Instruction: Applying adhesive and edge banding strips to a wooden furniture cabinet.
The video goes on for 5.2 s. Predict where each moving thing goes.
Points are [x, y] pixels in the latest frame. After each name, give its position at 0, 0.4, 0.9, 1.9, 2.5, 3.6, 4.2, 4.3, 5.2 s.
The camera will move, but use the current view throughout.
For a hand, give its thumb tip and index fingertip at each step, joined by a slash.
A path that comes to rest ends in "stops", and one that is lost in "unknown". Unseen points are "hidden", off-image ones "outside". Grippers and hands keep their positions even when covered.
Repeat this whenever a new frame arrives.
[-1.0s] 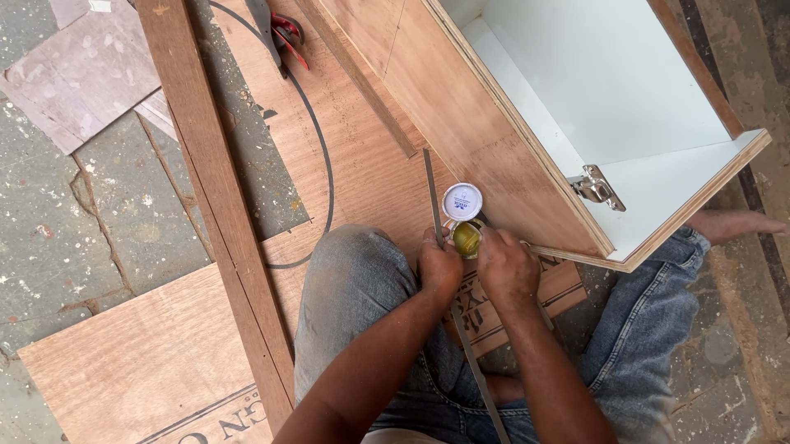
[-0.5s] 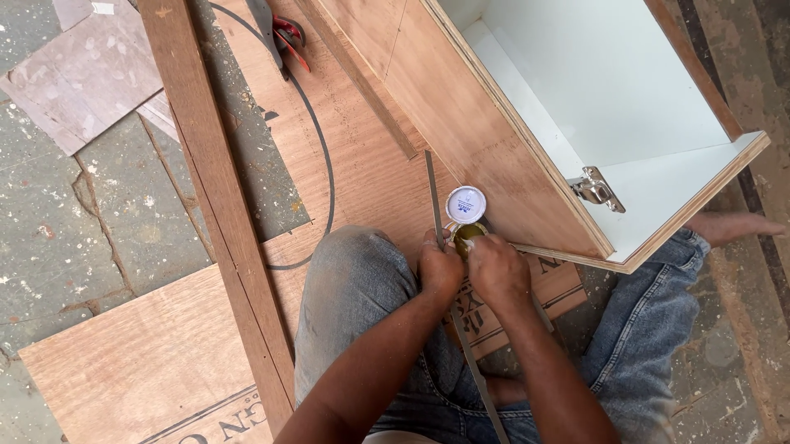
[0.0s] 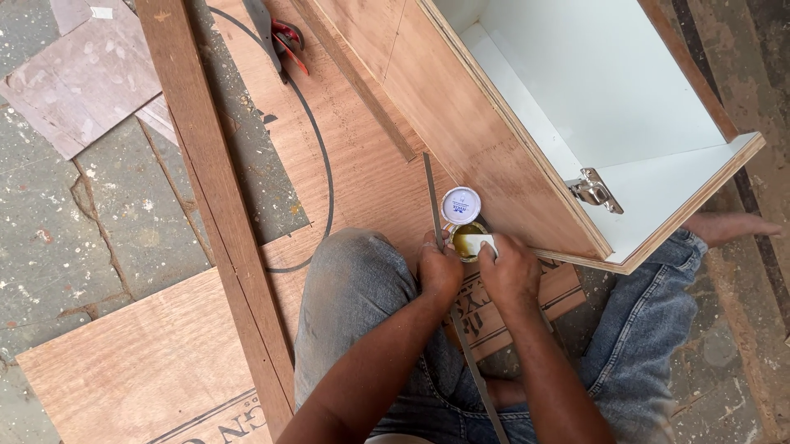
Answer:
right hand: [482, 245]/[487, 242] [487, 256]/[475, 248] [482, 247]/[486, 236] [492, 250]/[500, 232] [495, 255]/[499, 252] [494, 258]/[497, 235] [493, 250]/[496, 233] [494, 256]/[496, 238] [497, 261]/[488, 236]

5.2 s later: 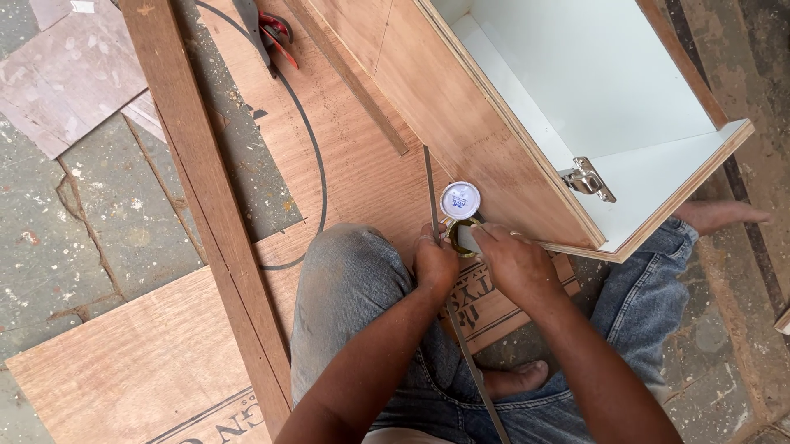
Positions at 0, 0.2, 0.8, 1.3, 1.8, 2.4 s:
small flat glue spreader: [469, 238] [467, 234] [471, 229] [470, 239] [467, 244] [488, 247]
right hand: [486, 254]/[477, 230] [476, 246]/[483, 235] [487, 241]/[478, 232] [482, 254]/[482, 234] [492, 257]/[491, 249] [498, 264]/[498, 244]

